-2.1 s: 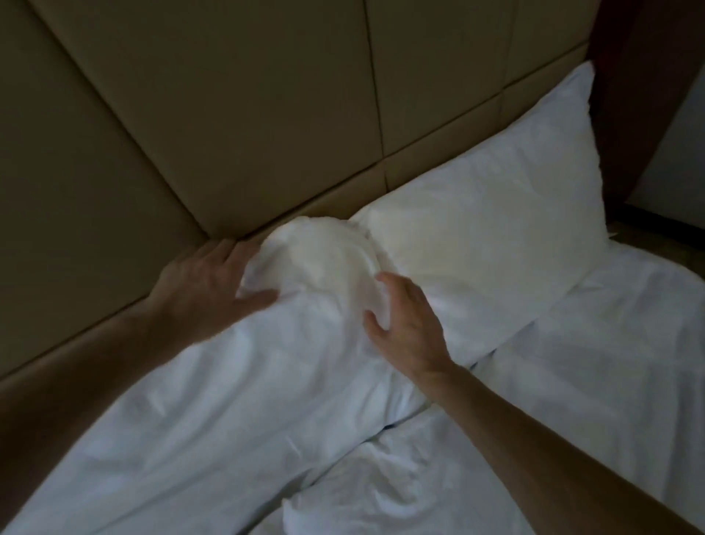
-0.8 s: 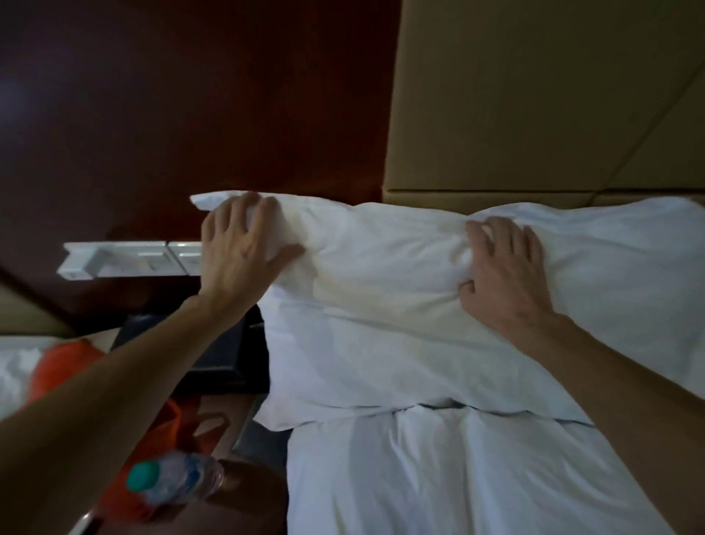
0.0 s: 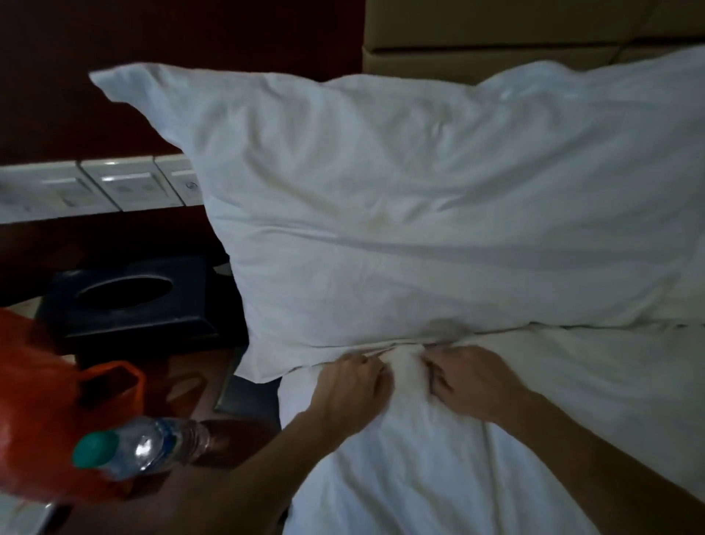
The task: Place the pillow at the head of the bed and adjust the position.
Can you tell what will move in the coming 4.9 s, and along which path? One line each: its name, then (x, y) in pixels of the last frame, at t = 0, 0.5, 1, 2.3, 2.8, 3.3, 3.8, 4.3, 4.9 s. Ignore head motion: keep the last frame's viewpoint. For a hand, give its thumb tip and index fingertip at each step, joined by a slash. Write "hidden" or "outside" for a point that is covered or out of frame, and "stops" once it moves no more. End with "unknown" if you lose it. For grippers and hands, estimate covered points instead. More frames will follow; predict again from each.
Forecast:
white pillow: (463, 210) (463, 210) (463, 210) (463, 210) (463, 210) (561, 181) (612, 163) (678, 158) (610, 172)
left hand: (387, 380)/(370, 392) (343, 360)/(332, 361) (350, 334)/(334, 335) (288, 316)/(283, 319) (348, 325)/(338, 320) (605, 235)/(664, 209) outside outside outside
right hand: (434, 377)/(429, 368) (393, 374)/(399, 355) (403, 409)/(390, 394) (390, 356)/(378, 345) (456, 321)/(454, 313) (650, 335)/(662, 299) (697, 190)/(681, 187) outside outside

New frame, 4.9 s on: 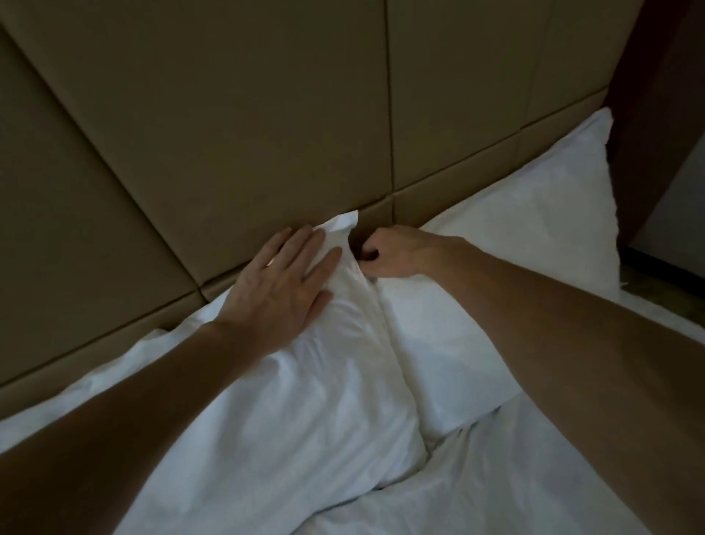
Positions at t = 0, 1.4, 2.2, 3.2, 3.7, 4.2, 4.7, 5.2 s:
white pillow: (209, 430) (202, 427) (179, 449) (147, 449) (201, 432) (191, 428) (161, 455) (115, 508)
left hand: (326, 285)/(327, 248) (297, 274)/(307, 231) (335, 422)/(347, 368) (189, 457)/(180, 384) (304, 384)/(280, 316) (348, 363)/(350, 301) (52, 533)/(59, 468) outside
right hand: (353, 265)/(377, 272) (352, 211)/(355, 222) (396, 372)/(422, 322) (380, 468)/(416, 453) (425, 482)/(437, 479) (362, 466)/(380, 386) (219, 411)/(237, 352) outside

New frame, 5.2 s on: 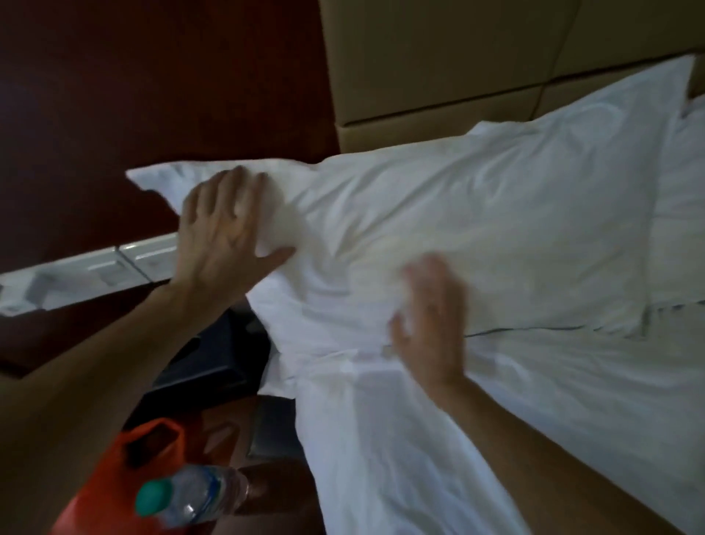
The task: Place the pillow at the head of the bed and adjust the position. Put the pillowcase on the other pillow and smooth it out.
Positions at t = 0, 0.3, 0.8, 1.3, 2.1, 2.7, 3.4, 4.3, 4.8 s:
white pillow: (441, 237) (422, 245) stops
left hand: (285, 249)/(253, 177) (313, 261)/(298, 200) (290, 246)/(296, 190) (249, 143)/(249, 43) unknown
right hand: (401, 316)/(412, 272) (309, 384)/(316, 370) (404, 285)/(412, 257) (498, 164)/(492, 107) unknown

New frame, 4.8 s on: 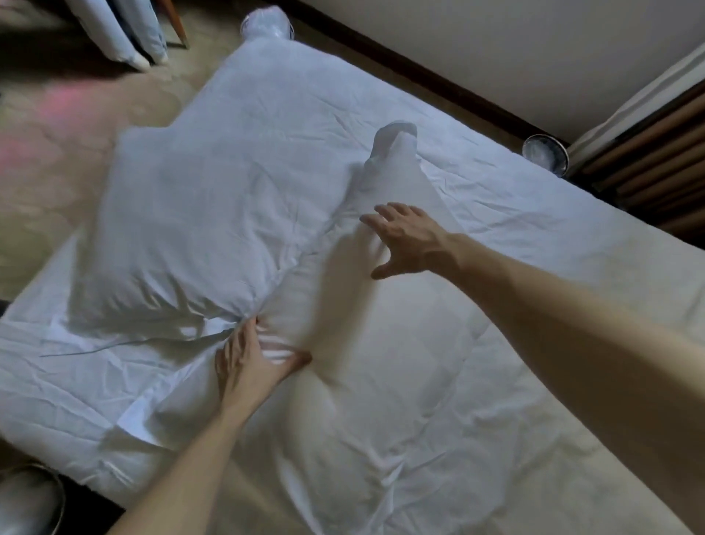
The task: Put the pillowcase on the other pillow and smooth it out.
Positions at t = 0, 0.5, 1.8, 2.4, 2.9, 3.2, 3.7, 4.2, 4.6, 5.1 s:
white pillow with flanged edge: (352, 342) (352, 322) outside outside outside outside outside outside outside outside
left hand: (312, 357)/(259, 320) (312, 345)/(261, 319) outside outside outside outside outside outside outside outside
right hand: (373, 276)/(365, 217) (353, 279)/(354, 227) outside outside outside outside outside outside outside outside

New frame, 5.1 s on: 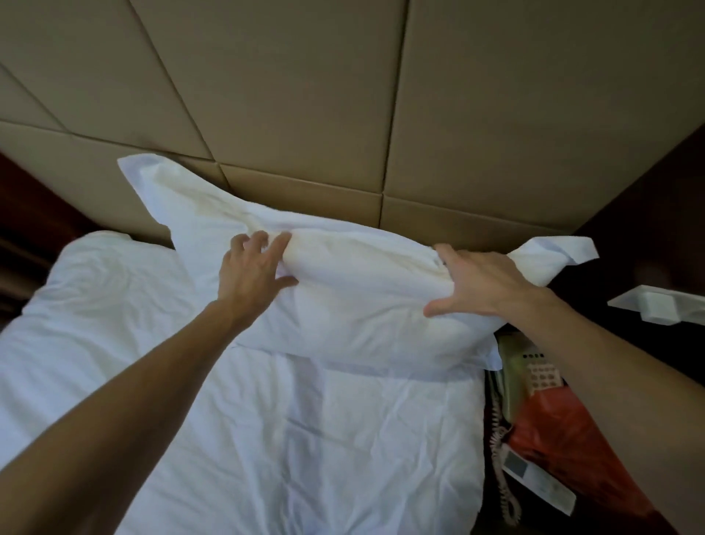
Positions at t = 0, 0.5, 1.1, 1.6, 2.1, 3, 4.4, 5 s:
white pillow with flanged edge: (352, 292) (383, 286) (357, 314) (339, 303) (341, 307) (341, 309) (346, 310) (337, 293)
left hand: (291, 281)/(281, 240) (280, 215)/(281, 213) (303, 256)/(300, 238) (241, 261)/(216, 219) (310, 223)/(307, 205) (264, 225)/(248, 214) (289, 262)/(272, 229) (401, 349)/(417, 314)
right hand: (423, 309)/(436, 254) (450, 250)/(457, 238) (444, 292)/(442, 269) (447, 286)/(472, 251) (349, 264)/(357, 237) (458, 209)/(466, 214) (493, 305)/(539, 291) (476, 349)/(505, 332)

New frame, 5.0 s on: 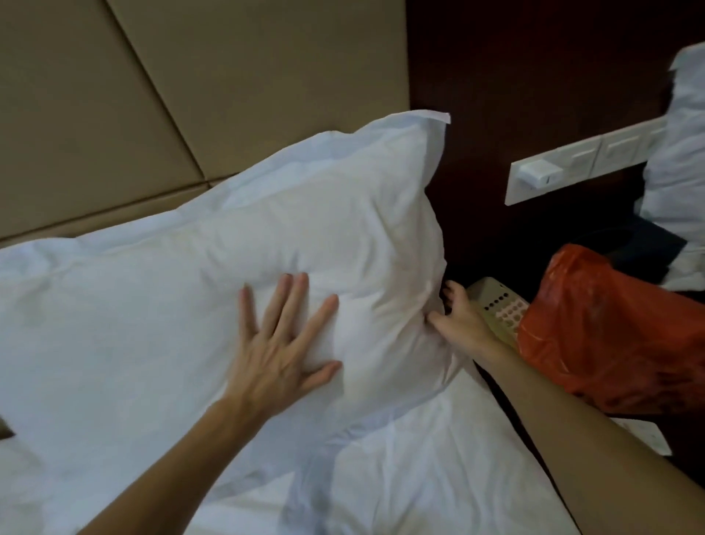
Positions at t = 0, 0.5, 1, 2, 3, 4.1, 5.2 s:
white pillow with flanged edge: (220, 331) (260, 311) (265, 313) (235, 317) (236, 326) (235, 312) (253, 297)
left hand: (334, 355)/(323, 294) (356, 304)/(347, 252) (383, 301)/(382, 252) (333, 401)/(338, 367) (100, 485)/(58, 517) (301, 406)/(348, 372) (297, 374)/(328, 312)
right hand: (424, 313)/(443, 282) (456, 294)/(465, 299) (472, 315)/(482, 317) (411, 345)/(409, 304) (158, 377)/(111, 322) (391, 418)/(380, 404) (409, 376)/(398, 371)

